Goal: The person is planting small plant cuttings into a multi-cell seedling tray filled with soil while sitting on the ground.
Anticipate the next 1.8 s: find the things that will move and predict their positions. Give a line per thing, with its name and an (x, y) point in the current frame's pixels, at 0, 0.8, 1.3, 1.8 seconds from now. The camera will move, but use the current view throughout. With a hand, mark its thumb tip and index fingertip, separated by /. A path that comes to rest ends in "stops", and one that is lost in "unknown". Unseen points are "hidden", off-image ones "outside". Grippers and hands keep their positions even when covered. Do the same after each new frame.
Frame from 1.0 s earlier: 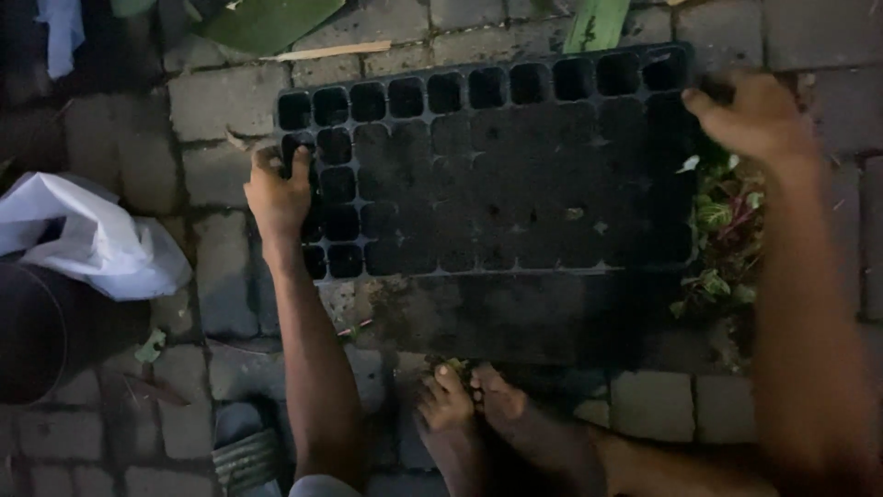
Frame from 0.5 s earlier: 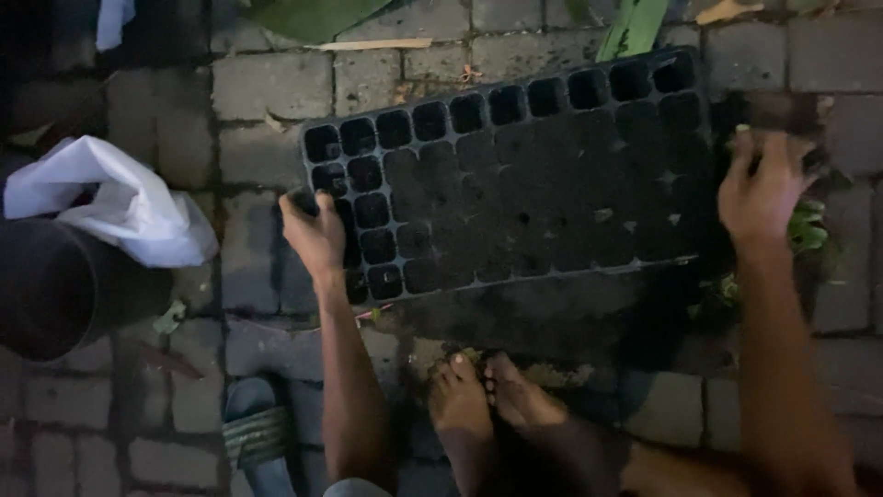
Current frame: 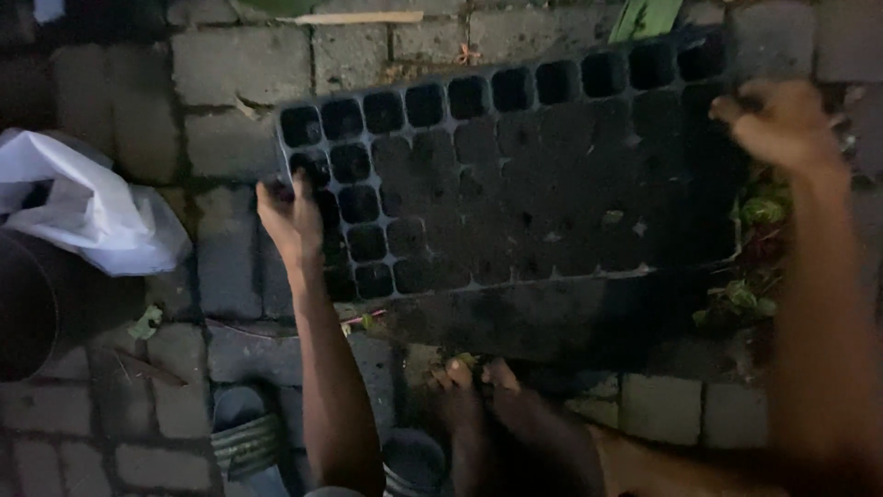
black multi-cell seedling tray: (510, 168) (565, 34) (547, 32) (552, 55)
left hand: (298, 175)/(281, 179) outside (279, 45)/(273, 26) (271, 134)/(288, 126)
right hand: (726, 106)/(749, 95) outside (816, 20)/(824, 9) (805, 86)/(790, 77)

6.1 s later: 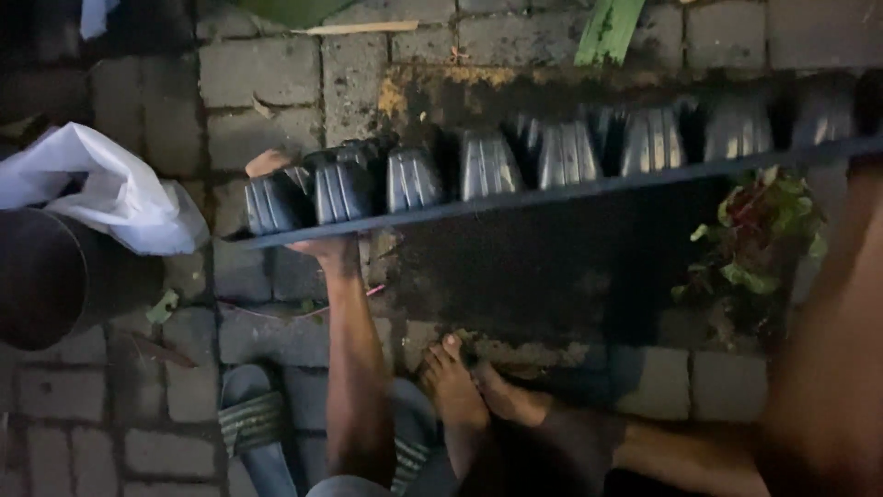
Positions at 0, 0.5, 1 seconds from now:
black multi-cell seedling tray: (552, 168) (517, 54) (507, 65)
left hand: (314, 174)/(318, 169) (251, 29)/(262, 3) (314, 24)/(312, 11)

